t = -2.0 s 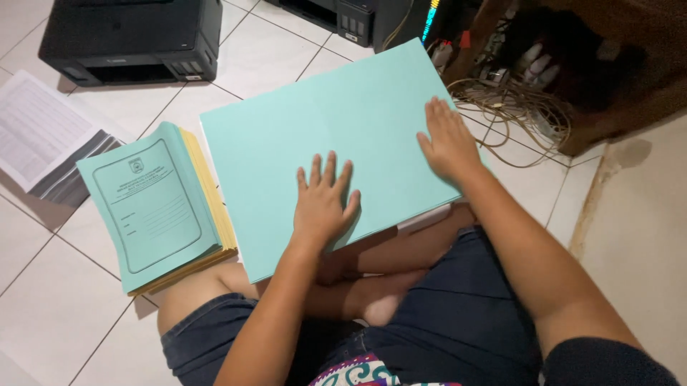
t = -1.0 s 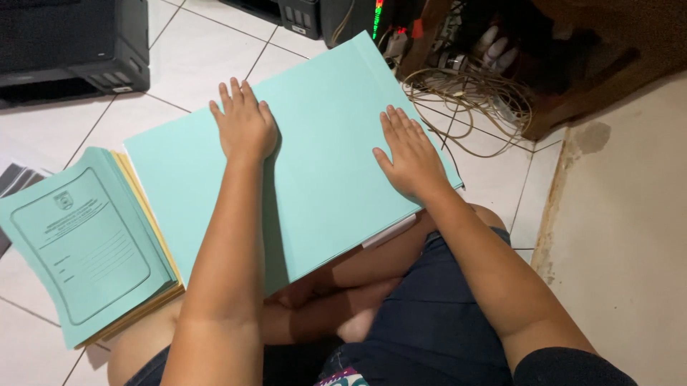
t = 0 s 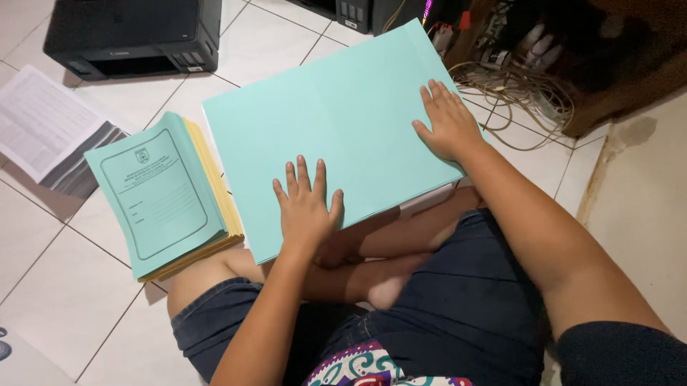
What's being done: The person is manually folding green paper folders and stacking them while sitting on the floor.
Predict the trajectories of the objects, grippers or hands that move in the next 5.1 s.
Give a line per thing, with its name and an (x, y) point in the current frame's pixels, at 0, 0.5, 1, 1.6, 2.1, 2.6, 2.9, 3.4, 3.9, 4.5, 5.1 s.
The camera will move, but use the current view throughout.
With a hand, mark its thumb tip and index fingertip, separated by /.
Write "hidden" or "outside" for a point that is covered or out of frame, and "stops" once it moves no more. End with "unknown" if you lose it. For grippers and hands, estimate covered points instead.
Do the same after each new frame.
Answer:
green paper folder with printed cover: (156, 195) (156, 195) (156, 195) (156, 195) (156, 195) (156, 195) (156, 195) (156, 195) (130, 193) (118, 193) (112, 192)
left hand: (341, 191)/(320, 163) (341, 194)/(320, 163) (336, 188)/(307, 161) (370, 183)/(345, 143) (322, 88)/(306, 70) (359, 193)/(356, 162) (348, 217)/(349, 195) (194, 205)/(197, 196) (130, 231)/(122, 235) (98, 278)/(91, 285) (105, 251)/(106, 261)
right hand: (413, 121)/(425, 90) (317, 126)/(310, 94) (380, 65)/(395, 40) (402, 114)/(423, 87) (402, 112)/(423, 86) (402, 112)/(422, 87) (403, 118)/(415, 91) (306, 178)/(320, 143) (185, 232)/(191, 214) (179, 220)/(184, 220) (170, 221)/(176, 224)

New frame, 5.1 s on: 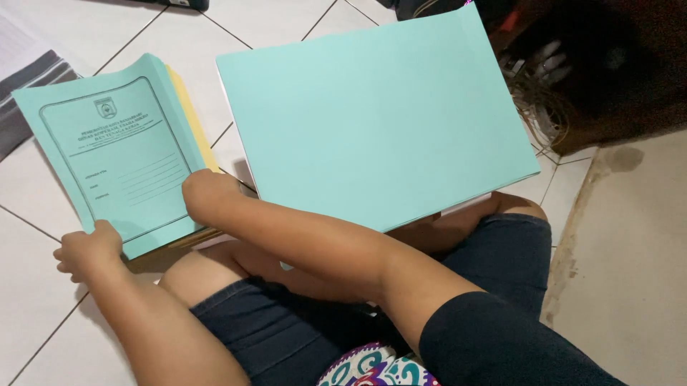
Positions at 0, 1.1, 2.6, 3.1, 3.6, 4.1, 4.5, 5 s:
green paper folder with printed cover: (118, 158) (5, 127) (463, 103) (461, 100) (458, 105) (462, 104) (461, 100) (452, 114)
left hand: (97, 229)/(95, 241) outside (424, 160)/(403, 127) (421, 157)/(403, 125) (419, 159)/(404, 127) (415, 159)/(402, 127) (413, 159)/(401, 127) (396, 149)/(397, 123)
right hand: (195, 201)/(200, 204) (195, 171)/(197, 121) (518, 143)/(516, 129) (514, 141)/(514, 126) (465, 163)/(471, 171) (473, 178)/(470, 161) (461, 185)/(461, 167) (421, 221)/(421, 187)

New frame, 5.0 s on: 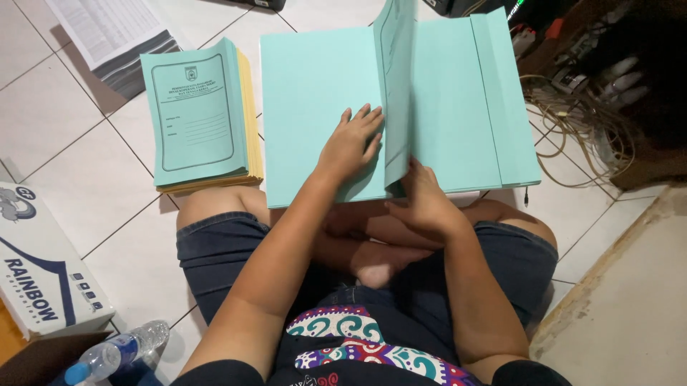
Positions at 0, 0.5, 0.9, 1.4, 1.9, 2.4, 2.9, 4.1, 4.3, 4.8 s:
green paper folder with printed cover: (429, 105) (386, 114) (397, 114) (389, 113) (385, 105) stops
left hand: (379, 135)/(384, 111) (204, 78)/(197, 46) (414, 108)/(414, 83) (401, 112)/(398, 87) (406, 115)/(398, 86) (405, 113)/(388, 83) (403, 117)/(388, 83) (386, 115)/(368, 88) (379, 73)/(357, 49) (385, 70)/(368, 42)
right hand: (380, 200)/(394, 172) (404, 204)/(377, 164) (393, 201)/(382, 170) (430, 155)/(459, 132) (452, 117)/(481, 95) (467, 139)/(492, 111) (456, 49)/(474, 24) (465, 98)/(489, 65) (463, 101)/(488, 69) (467, 101)/(491, 71)

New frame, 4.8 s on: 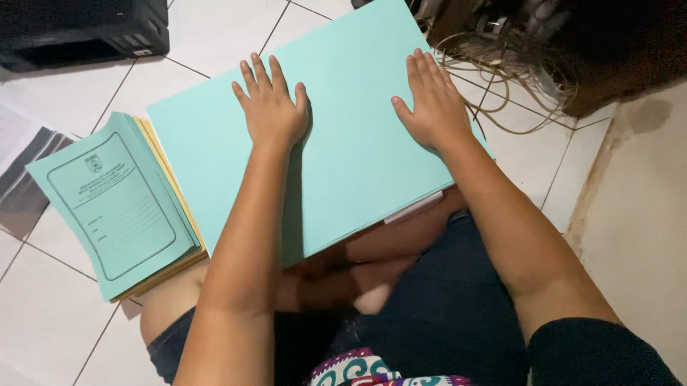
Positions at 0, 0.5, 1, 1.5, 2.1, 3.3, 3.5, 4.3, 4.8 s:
left hand: (299, 88)/(270, 61) (313, 160)/(293, 124) (296, 158)/(281, 124) (300, 158)/(279, 123) (327, 174)/(324, 143) (283, 77)/(262, 53) (296, 104)/(272, 79) (317, 149)/(295, 119) (310, 149)/(289, 120)
right hand: (398, 98)/(414, 57) (384, 87)/(398, 47) (319, 152)/(307, 116) (275, 76)/(265, 43) (406, 105)/(430, 72) (408, 110)/(426, 69) (410, 109)/(429, 68) (380, 73)/(398, 33) (342, 21)/outside

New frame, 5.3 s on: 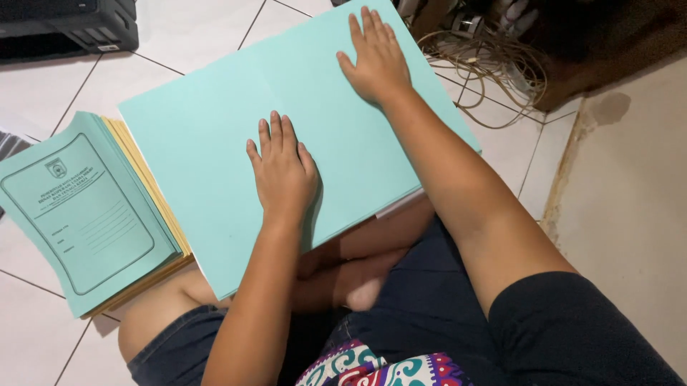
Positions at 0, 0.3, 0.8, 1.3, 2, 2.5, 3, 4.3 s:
left hand: (299, 150)/(283, 122) (300, 155)/(291, 124) (266, 144)/(252, 121) (266, 131)/(242, 112) (298, 142)/(283, 121) (318, 136)/(313, 109) (288, 73)/(274, 53) (328, 160)/(313, 129)
right hand: (342, 54)/(354, 15) (337, 109)/(342, 65) (309, 168)/(292, 128) (253, 91)/(252, 50) (335, 208)/(337, 166) (396, 123)/(422, 87) (394, 123)/(417, 86) (382, 70)/(402, 34)

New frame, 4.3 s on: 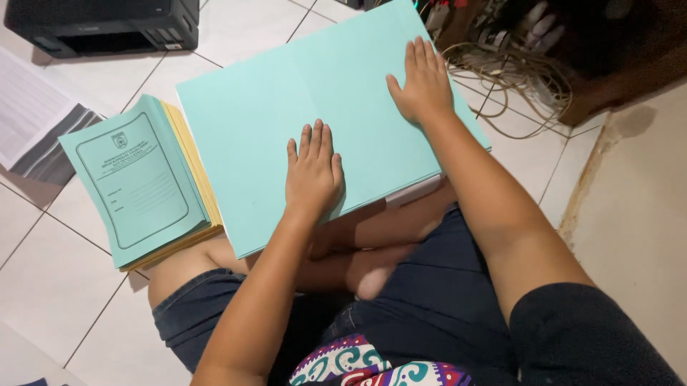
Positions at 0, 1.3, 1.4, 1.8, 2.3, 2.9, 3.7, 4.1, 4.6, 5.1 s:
green paper folder with printed cover: (133, 181) (133, 181) (133, 181) (133, 181) (133, 181) (133, 181) (81, 179) (88, 178) (86, 180) (76, 186)
left hand: (335, 158)/(322, 128) (296, 157)/(276, 133) (296, 156)/(278, 132) (344, 151)/(325, 121) unknown
right hand: (392, 75)/(413, 42) (326, 178)/(319, 138) (334, 191)/(327, 151) (415, 120)/(440, 84) (414, 123)/(435, 83) (384, 64)/(401, 25) (126, 255)/(142, 216) (147, 218)/(161, 179) (131, 220)/(145, 186) (131, 217)/(145, 184)

